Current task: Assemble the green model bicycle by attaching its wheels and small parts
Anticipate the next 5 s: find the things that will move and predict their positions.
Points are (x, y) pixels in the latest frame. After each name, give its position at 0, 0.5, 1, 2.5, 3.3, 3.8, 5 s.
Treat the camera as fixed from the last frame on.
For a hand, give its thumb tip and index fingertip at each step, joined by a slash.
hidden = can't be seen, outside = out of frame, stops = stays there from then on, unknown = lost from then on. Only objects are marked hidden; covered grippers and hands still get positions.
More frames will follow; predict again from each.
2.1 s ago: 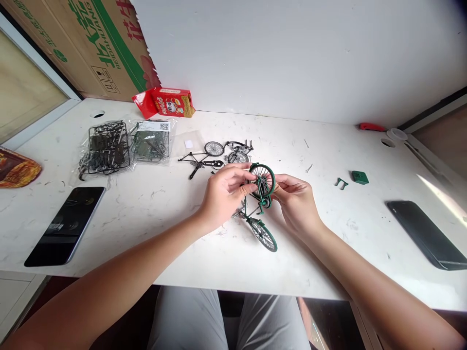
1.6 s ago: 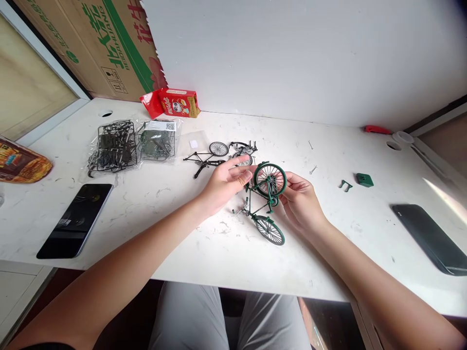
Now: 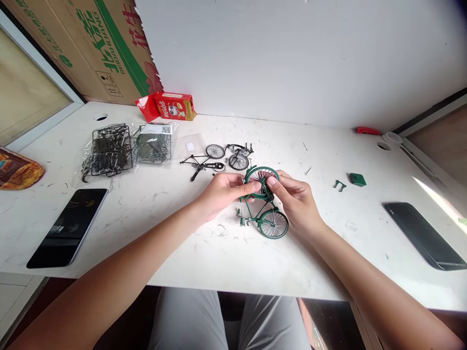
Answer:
green model bicycle: (262, 202) (263, 208) (262, 209) (259, 199) (252, 197) (249, 206) (250, 217)
left hand: (263, 185)/(262, 183) (266, 191)/(264, 189) (264, 190)/(262, 189) (257, 184)/(260, 185) (256, 179)/(257, 177) (257, 180)/(251, 186) (262, 192)/(259, 192)
right hand: (269, 180)/(259, 182) (271, 180)/(268, 198) (267, 179)/(263, 196) (273, 173)/(268, 177) (303, 155)/(291, 164) (321, 172)/(310, 166) (291, 165)/(290, 170)

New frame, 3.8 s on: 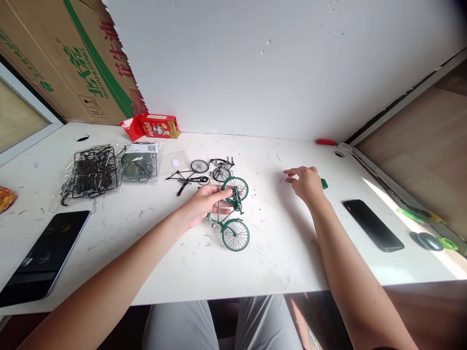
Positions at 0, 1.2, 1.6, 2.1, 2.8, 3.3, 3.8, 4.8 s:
green model bicycle: (231, 214) (233, 224) (233, 222) (234, 223) (235, 227) (235, 228) (237, 226) (236, 229)
thin metal rod: (282, 179) hidden (257, 182) (242, 192) (240, 191) (239, 193) (272, 169) (275, 183)
left hand: (236, 190)/(232, 195) (241, 201)/(240, 201) (240, 199)/(238, 201) (235, 195)/(240, 201) (239, 196)/(241, 201) (238, 194)/(239, 202) (243, 204)/(244, 205) (245, 205)/(243, 208)
right hand: (292, 178)/(284, 174) (266, 175)/(266, 179) (258, 173)/(260, 182) (247, 185)/(247, 192) (244, 185)/(246, 192) (244, 185)/(247, 193) (280, 167)/(280, 174) (282, 162)/(283, 162)

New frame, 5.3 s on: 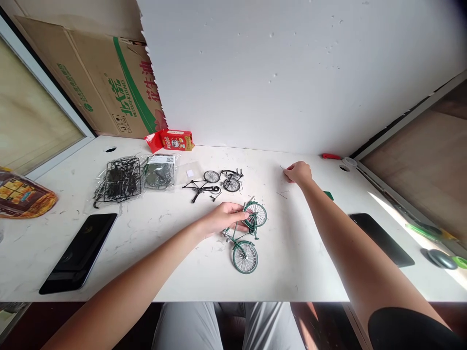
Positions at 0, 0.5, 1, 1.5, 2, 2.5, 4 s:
green model bicycle: (245, 236) (245, 236) (246, 228) (240, 216) (240, 210) (244, 210) (248, 214)
short metal axle pin: (278, 173) (273, 175) (268, 177) (251, 188) (244, 194) stops
left hand: (257, 214)/(252, 218) (256, 215)/(253, 217) (251, 207)/(249, 208) (242, 198)/(242, 199) (239, 194)/(240, 194) (242, 195)/(246, 194) (247, 200)/(249, 200)

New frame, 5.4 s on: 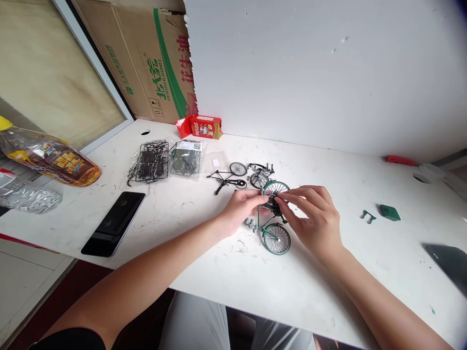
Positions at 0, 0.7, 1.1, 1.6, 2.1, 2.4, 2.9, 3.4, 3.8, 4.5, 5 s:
green model bicycle: (271, 217) (273, 216) (272, 219) (268, 218) (265, 214) (266, 216) (269, 223) (269, 226) (272, 224) (266, 219) (265, 220)
left hand: (273, 197)/(273, 200) (275, 199)/(275, 199) (275, 199)/(275, 200) (273, 194)/(272, 197) (270, 194)/(267, 195) (272, 197)/(268, 197) (277, 204)/(272, 203) (283, 213)/(276, 206) (286, 216)/(279, 208) (278, 206)/(271, 202) (278, 207)/(270, 204)
right hand: (282, 200)/(280, 196) (283, 200)/(281, 196) (284, 203)/(277, 198) (283, 204)/(281, 190) (330, 177)/(322, 175) (321, 183)/(316, 186) (304, 188)/(301, 190) (303, 190)/(300, 191) (303, 191)/(302, 193) (308, 193)/(304, 199) (304, 195)/(303, 202)

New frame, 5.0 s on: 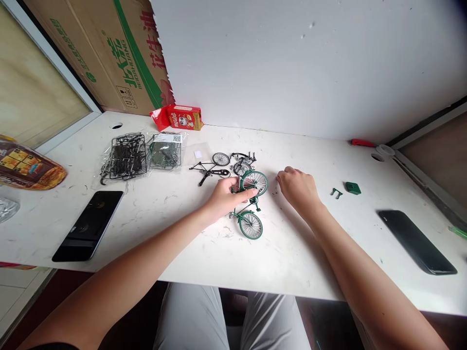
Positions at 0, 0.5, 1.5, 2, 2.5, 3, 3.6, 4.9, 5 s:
green model bicycle: (248, 204) (249, 206) (250, 208) (250, 208) (249, 207) (250, 207) (249, 211) stops
right hand: (283, 179)/(283, 186) (283, 178)/(280, 183) (286, 183)/(279, 184) (281, 179)/(280, 181) (283, 176)/(279, 176) (275, 177)/(272, 180) (278, 180)/(275, 181) (281, 193)/(284, 196) (281, 194)/(283, 196)

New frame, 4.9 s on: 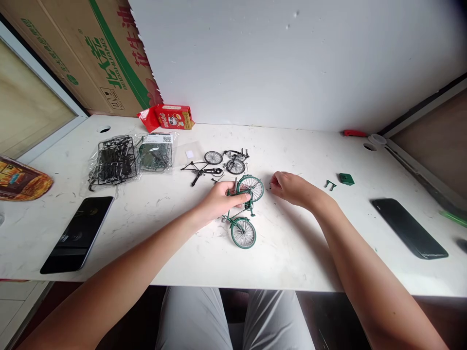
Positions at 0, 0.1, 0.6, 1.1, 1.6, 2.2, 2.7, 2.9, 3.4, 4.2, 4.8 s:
right hand: (275, 188)/(278, 190) (275, 189)/(277, 191) (277, 182)/(274, 184) (281, 185)/(279, 194) (282, 184)/(278, 190) (283, 185)/(278, 191) (279, 183)/(278, 189) (276, 189)/(277, 191) (272, 174)/(272, 176) (252, 187)/(252, 188) (252, 188)/(253, 189)

